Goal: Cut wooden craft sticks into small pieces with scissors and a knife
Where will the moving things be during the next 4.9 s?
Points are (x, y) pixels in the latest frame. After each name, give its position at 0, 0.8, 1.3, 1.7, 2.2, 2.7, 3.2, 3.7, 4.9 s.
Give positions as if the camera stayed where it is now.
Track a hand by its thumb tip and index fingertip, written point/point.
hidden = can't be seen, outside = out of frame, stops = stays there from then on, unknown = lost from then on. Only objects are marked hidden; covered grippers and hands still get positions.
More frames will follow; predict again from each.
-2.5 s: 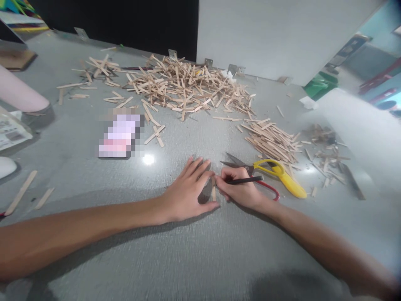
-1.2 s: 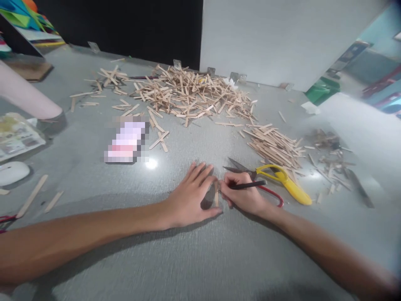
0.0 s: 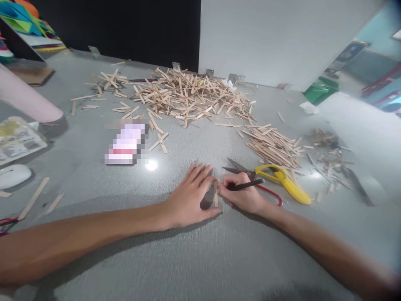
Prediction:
black pen: (244, 185) (245, 185) (244, 186) (244, 186) (243, 186) (243, 186) (244, 185) (244, 185) (252, 181)
left hand: (223, 213)/(217, 182) (223, 213)/(217, 182) (223, 213)/(217, 182) (222, 212)/(216, 181) (222, 212)/(217, 181) (222, 212)/(217, 182) (222, 212)/(216, 182) (222, 212)/(217, 182) (203, 185)/(208, 191)
right hand: (220, 186)/(232, 197) (218, 185)/(232, 197) (217, 186)/(231, 197) (218, 186)/(232, 196) (217, 186)/(232, 195) (220, 188)/(233, 195) (219, 186)/(231, 197) (220, 187)/(234, 196) (221, 174)/(230, 187)

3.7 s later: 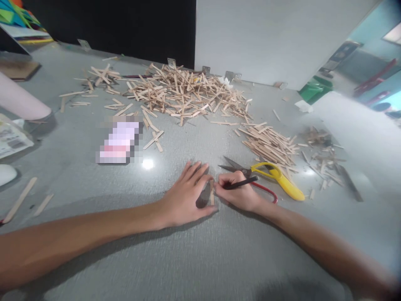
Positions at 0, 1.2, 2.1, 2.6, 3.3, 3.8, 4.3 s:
black pen: (239, 183) (247, 179) (243, 181) stops
left hand: (218, 210)/(213, 180) (199, 183)/(204, 190) (215, 207)/(210, 182) (219, 209)/(212, 177) (216, 207)/(213, 180) (217, 208)/(213, 182) (218, 209)/(211, 177)
right hand: (215, 186)/(230, 194) (217, 172)/(226, 186) (211, 181)/(223, 190) stops

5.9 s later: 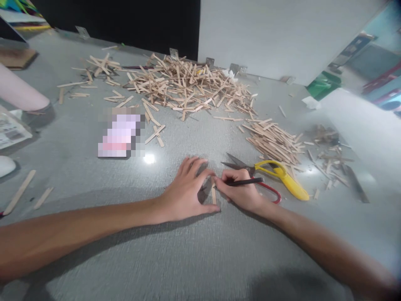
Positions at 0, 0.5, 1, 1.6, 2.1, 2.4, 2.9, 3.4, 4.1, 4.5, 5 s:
black pen: (243, 181) (244, 182) (243, 183) (243, 183) (251, 175) (250, 175) (244, 182) stops
left hand: (219, 211)/(214, 176) (219, 210)/(214, 176) (219, 207)/(214, 176) (218, 207)/(214, 177) (222, 207)/(214, 175) (202, 175)/(208, 168) (216, 204)/(216, 176) stops
right hand: (214, 178)/(228, 192) (214, 179)/(228, 192) (216, 179)/(230, 191) (216, 180)/(230, 192) (219, 171)/(229, 185) (221, 168)/(226, 175) (212, 178)/(224, 190) (212, 177)/(223, 189) (212, 178)/(225, 190) stops

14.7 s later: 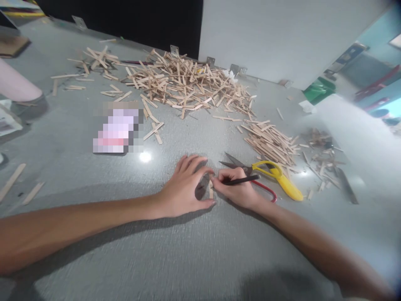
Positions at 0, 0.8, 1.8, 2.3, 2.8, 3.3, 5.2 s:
black pen: (239, 180) (240, 179) (240, 179) (240, 179) (240, 179) (240, 179) (238, 146)
left hand: (213, 202)/(214, 174) (214, 203)/(213, 175) (213, 202)/(213, 174) (213, 202)/(213, 174) (213, 203)/(213, 175) (213, 202)/(214, 175) (191, 175)/(207, 170)

